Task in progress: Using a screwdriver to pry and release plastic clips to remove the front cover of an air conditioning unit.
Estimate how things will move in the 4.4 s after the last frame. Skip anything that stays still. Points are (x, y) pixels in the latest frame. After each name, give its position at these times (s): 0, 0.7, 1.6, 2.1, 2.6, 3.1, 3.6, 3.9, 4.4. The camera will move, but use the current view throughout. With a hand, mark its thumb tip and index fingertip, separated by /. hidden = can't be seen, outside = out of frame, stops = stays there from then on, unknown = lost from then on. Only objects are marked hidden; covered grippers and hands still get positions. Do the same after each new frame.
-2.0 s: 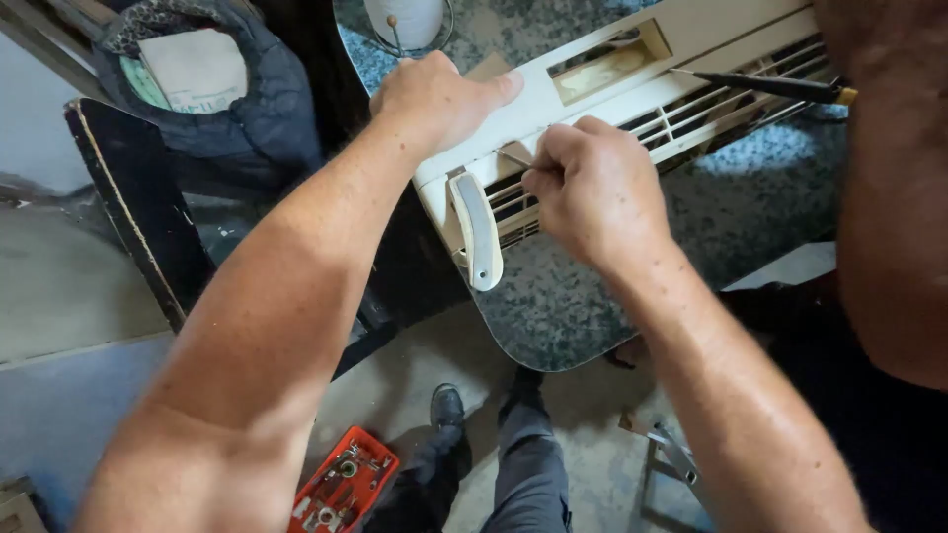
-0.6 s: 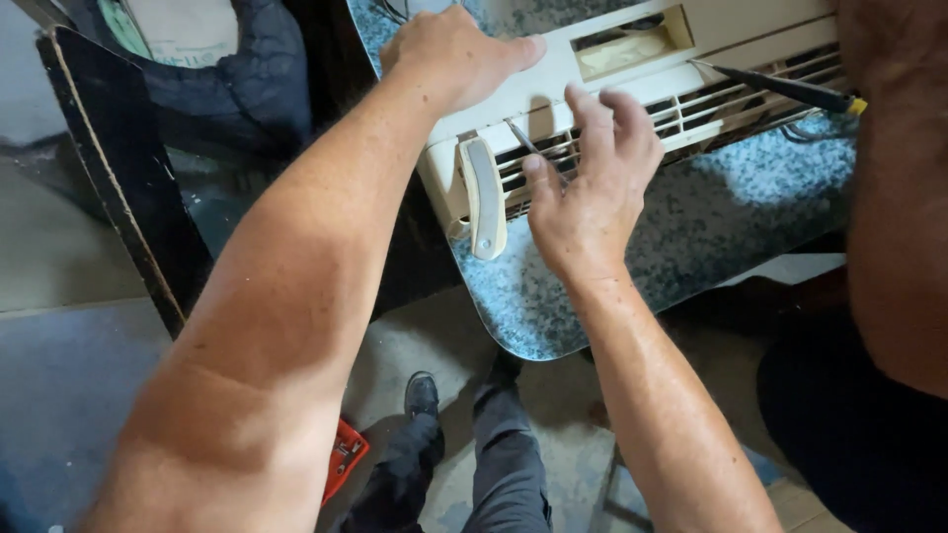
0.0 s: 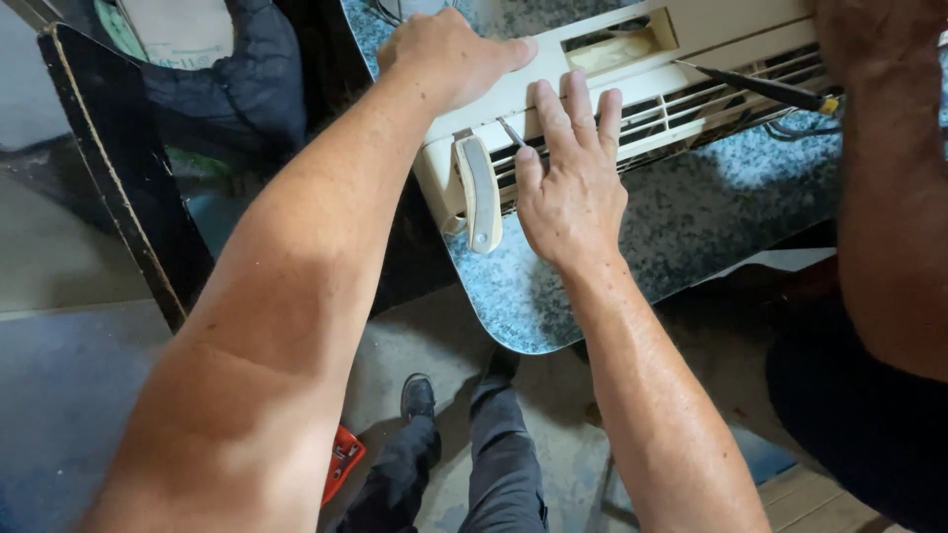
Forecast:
cream and grey folding knife: (477, 191) (477, 191) (433, 163) (443, 141) (469, 125) (460, 98) (473, 101) (477, 88) (479, 80)
clear-handled screwdriver: (515, 138) (515, 138) (515, 138) (515, 138) (515, 138) (515, 138) (515, 138) (515, 138) (540, 103)
left hand: (536, 42)/(457, 35) (427, 164)/(431, 210) (426, 164)/(421, 201) (448, 145)/(441, 182) (467, 136)/(464, 167) (464, 91)/(434, 110) (438, 127)/(431, 20) (434, 131)/(422, 18) (424, 127)/(434, 87)
right hand: (528, 147)/(542, 84) (521, 142)/(539, 81) (519, 138)/(536, 77) (514, 129)/(532, 72) (512, 124)/(528, 65) (507, 114)/(524, 55) (506, 117)/(529, 60) (504, 111)/(528, 54) (530, 129)/(547, 128)

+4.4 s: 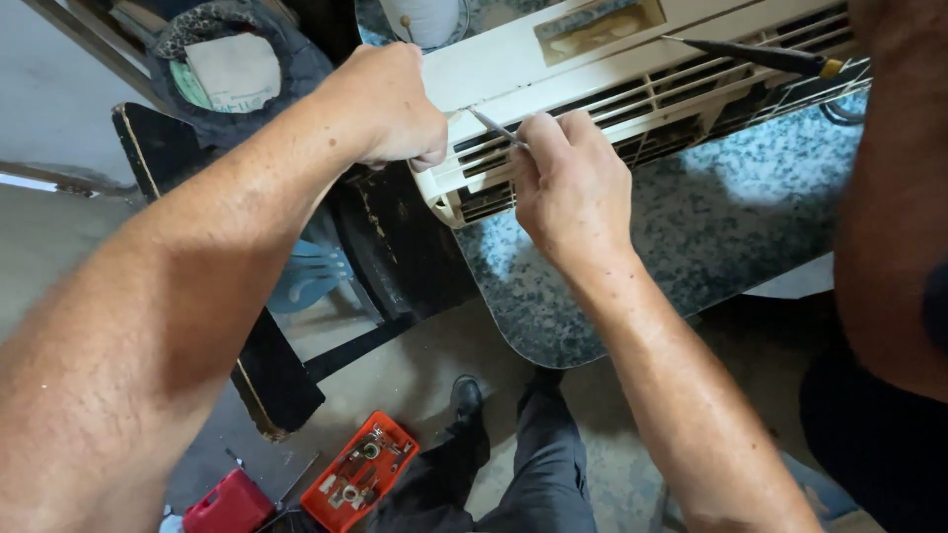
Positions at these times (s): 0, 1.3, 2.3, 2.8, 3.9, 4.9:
cream and grey folding knife: (447, 116) (447, 119) (444, 117) (417, 56) (408, 136) (399, 124)
clear-handled screwdriver: (504, 135) (484, 127) (484, 136) (498, 138) (504, 157) (502, 150)
cream air conditioner unit: (675, 59) (675, 59) (675, 59) (675, 59) (746, 33) (691, 7)
left hand: (403, 163)/(418, 121) (398, 157)/(388, 139) (399, 147)/(396, 114) (411, 117)/(401, 93) (432, 156)/(403, 135) (442, 142)/(397, 112)
right hand: (515, 152)/(533, 149) (509, 164)/(509, 169) (496, 185)/(494, 178) (517, 159)/(505, 159) (516, 178)/(520, 151) (511, 174)/(523, 174)

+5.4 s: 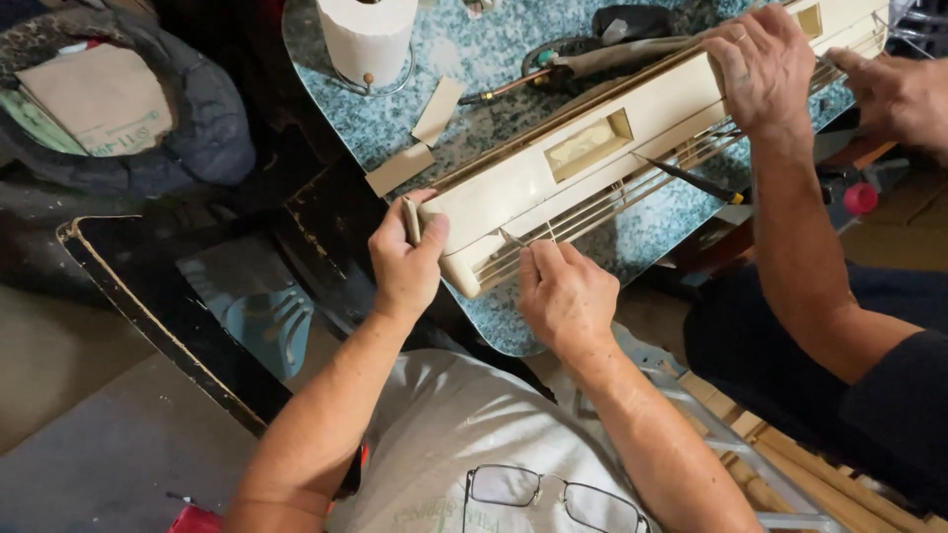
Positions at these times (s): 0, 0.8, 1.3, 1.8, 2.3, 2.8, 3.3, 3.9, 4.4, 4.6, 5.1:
cream and grey folding knife: (412, 222) (398, 206) (403, 207) (403, 205) (401, 203) (405, 208) (409, 211) (405, 209) (404, 211) (405, 211) (397, 205)
clear-handled screwdriver: (518, 243) (519, 232) (513, 228) (511, 230) (509, 225) (497, 240) (504, 252) (500, 251) (501, 255) (539, 235) (518, 246)
cream air conditioner unit: (662, 138) (653, 133) (649, 131) (648, 131) (644, 138) (642, 148) (642, 151) (643, 149) (639, 149) (637, 149) (638, 139)
left hand: (441, 218)/(430, 193) (431, 205)/(420, 194) (437, 202)/(421, 192) (435, 202)/(421, 192) (432, 200)/(421, 193) (437, 209)/(429, 203) (439, 212)/(433, 210) (440, 208)/(428, 201) (439, 209)/(429, 202) (439, 209)/(427, 201) (432, 205)/(422, 197)
right hand: (522, 255)/(537, 270) (521, 245)/(543, 254) (519, 240)/(536, 258) (515, 243)/(527, 259) (509, 241)/(533, 250) (514, 242)/(533, 256) (519, 257)/(538, 275) (509, 264)/(512, 283) (509, 267)/(499, 284) (537, 251)/(526, 273) (522, 259)/(514, 268)

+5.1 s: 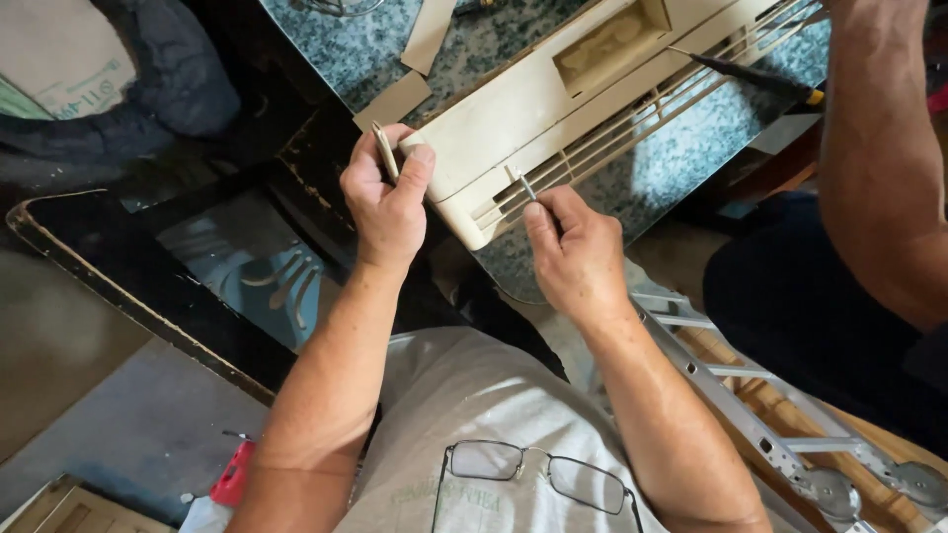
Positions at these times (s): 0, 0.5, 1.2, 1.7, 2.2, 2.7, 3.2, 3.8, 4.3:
cream and grey folding knife: (385, 154) (385, 154) (391, 162) (385, 148) (390, 148) (418, 146) (419, 145) (417, 150) (425, 136)
clear-handled screwdriver: (530, 192) (518, 184) (520, 188) (511, 178) (509, 180) (512, 176) (518, 184) (522, 181) (512, 186)
left hand: (426, 149)/(414, 140) (426, 149)/(413, 143) (431, 156)/(419, 147) (424, 146)/(415, 142) (427, 147)/(414, 141) (485, 185)/(415, 149) (487, 174)/(423, 142) (481, 182)/(424, 134) (497, 187)/(426, 113)
right hand: (536, 208)/(527, 218) (521, 203)/(538, 220) (525, 209)/(547, 221) (518, 202)/(537, 213) (509, 201)/(532, 197) (520, 191)/(544, 176) (521, 202)/(547, 209) (549, 186)/(537, 191) (558, 163)/(533, 193)

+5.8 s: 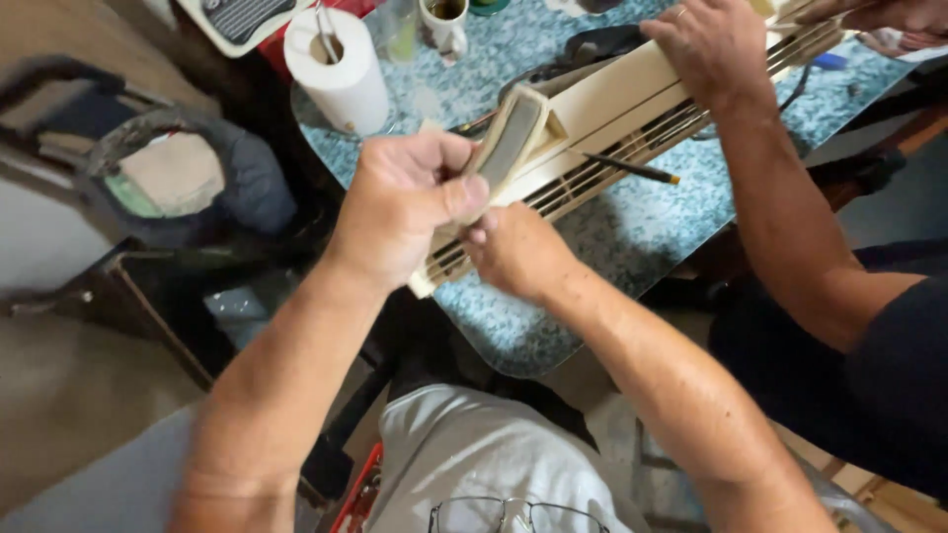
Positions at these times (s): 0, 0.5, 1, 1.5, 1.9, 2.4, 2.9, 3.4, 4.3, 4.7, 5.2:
cream and grey folding knife: (505, 144) (458, 139) (459, 107) (450, 112) stops
clear-handled screwdriver: (468, 228) (467, 244) (472, 253) (473, 241) (499, 259) (490, 263) (485, 272) (477, 265) (479, 266) (476, 264) (469, 264)
black screwdriver with yellow cap: (637, 169) (637, 169) (637, 169) (637, 169) (637, 169) (596, 170) (598, 186) (556, 258) (488, 234) (479, 240) (469, 239)
cream air conditioner unit: (618, 138) (618, 138) (618, 138) (618, 138) (611, 141) (603, 144) (585, 147) (580, 139) (572, 141) (569, 146) (567, 156)
left hand: (502, 184)/(495, 176) (449, 145)/(445, 141) (457, 115)/(439, 122) (446, 254)/(458, 203) (500, 230)/(477, 233) (499, 245)/(448, 184) (485, 243)/(445, 211) (484, 239)/(439, 206) (488, 239)/(441, 205) (481, 238)/(439, 202) (482, 243)/(436, 206)
right hand: (458, 238)/(467, 238) (464, 251)/(468, 252) (467, 259)/(464, 254) (465, 248)/(466, 235) (507, 256)/(509, 211) (607, 183)/(608, 174) (613, 203)/(601, 188) (557, 267)/(544, 241) (513, 255)/(499, 243) (507, 279)/(487, 253) (484, 275)/(475, 249)

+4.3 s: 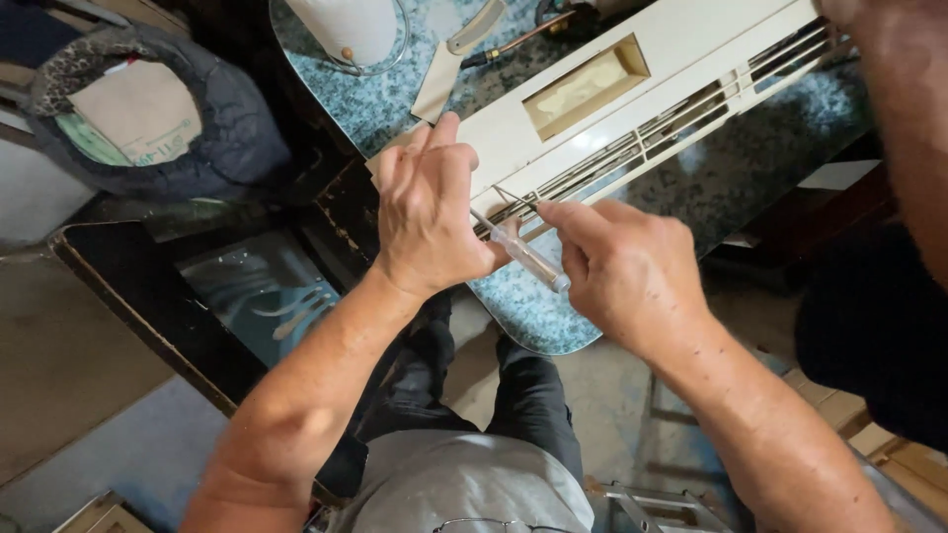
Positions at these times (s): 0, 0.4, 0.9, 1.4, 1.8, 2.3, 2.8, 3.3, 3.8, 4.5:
clear-handled screwdriver: (521, 253) (518, 252) (508, 249) (502, 253) (474, 251) (467, 294) (480, 294) (460, 267) (503, 274) (486, 202)
black screwdriver with yellow cap: (530, 206) (516, 211) (504, 212) (499, 216) (509, 218) (523, 213) (512, 211) (512, 212) (525, 227) (503, 197)
cream air conditioner unit: (659, 77) (662, 85) (663, 102) (676, 115) (668, 150) (685, 162) stops
left hand: (535, 218)/(472, 170) (527, 216)/(470, 165) (526, 222)/(464, 170) (531, 230)/(464, 181) (512, 232)/(454, 187) (482, 220)/(488, 228) (511, 244)/(504, 230) (511, 233)/(496, 204) (506, 202)/(498, 202) (480, 201)/(473, 177)
right hand: (563, 236)/(545, 219) (550, 262)/(526, 229) (521, 257)/(512, 224) (518, 259)/(508, 227) (524, 254)/(515, 226) (540, 242)/(529, 220) (534, 250)/(518, 216) (529, 251)/(517, 224) (520, 244)/(511, 211) (508, 246)/(517, 238)

